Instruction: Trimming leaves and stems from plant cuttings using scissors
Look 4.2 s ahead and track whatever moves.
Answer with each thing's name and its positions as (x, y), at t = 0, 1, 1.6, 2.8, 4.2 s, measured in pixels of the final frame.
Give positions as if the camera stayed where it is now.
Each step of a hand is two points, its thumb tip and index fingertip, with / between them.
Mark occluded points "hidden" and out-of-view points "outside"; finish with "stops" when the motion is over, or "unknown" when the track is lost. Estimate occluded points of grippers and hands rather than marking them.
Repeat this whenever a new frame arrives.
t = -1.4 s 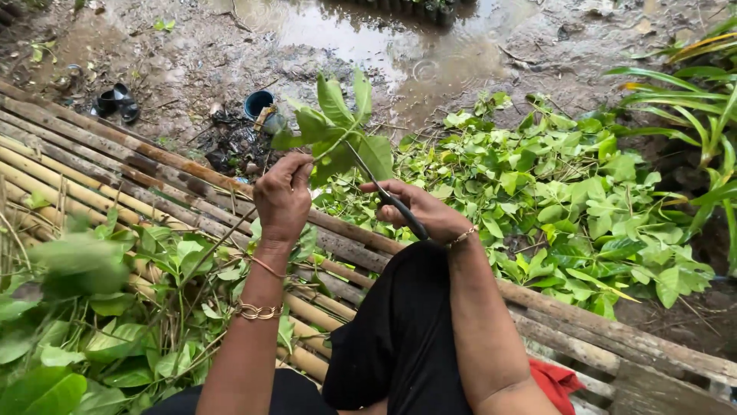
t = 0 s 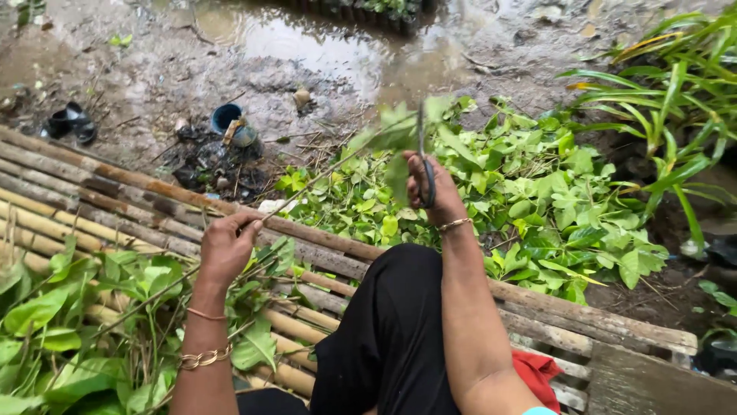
black-handled scissors: (425, 167) (393, 188) (422, 189) (420, 182) (401, 207)
long plant cutting: (302, 191) (308, 195) (302, 184) (323, 185) (373, 166)
left hand: (258, 226)/(264, 222) (276, 221)/(285, 217) (270, 209)/(277, 204) (272, 214)/(279, 211) (323, 194)/(331, 191)
right hand: (414, 157)/(408, 154) (378, 196)/(374, 183) (400, 176)/(403, 171) (402, 178)/(405, 181) (380, 214)/(382, 197)

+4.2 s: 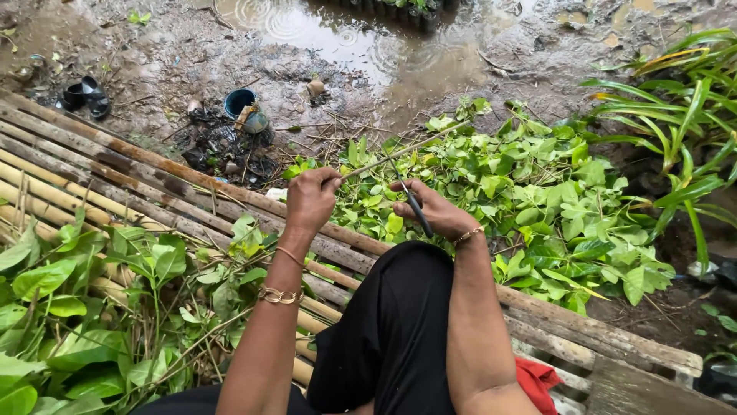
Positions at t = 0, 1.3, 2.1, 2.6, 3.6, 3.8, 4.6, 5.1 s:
black-handled scissors: (411, 202) (347, 218) (327, 223) (323, 223) (349, 181) (348, 180) (349, 190) (385, 157)
long plant cutting: (386, 159) (249, 191) (255, 219) (302, 214) hidden hidden hidden hidden
leafy-tipped plant cutting: (158, 305) (158, 305) (158, 305) (158, 305) (105, 299) (12, 304) (164, 158) (319, 202)
left hand: (334, 182)/(342, 180) (265, 185)/(262, 181) (282, 200)/(279, 197) (318, 219)/(308, 213) (122, 328)/(118, 315) (2, 345)/(3, 335) (149, 186)/(151, 187) (288, 237)/(290, 232)
right hand: (390, 207)/(391, 191) (347, 245)/(334, 223) (316, 241)/(310, 225) (311, 239)/(303, 207) (334, 199)/(342, 168) (331, 203)/(341, 170) (329, 197)/(335, 176) (351, 167)/(366, 147)

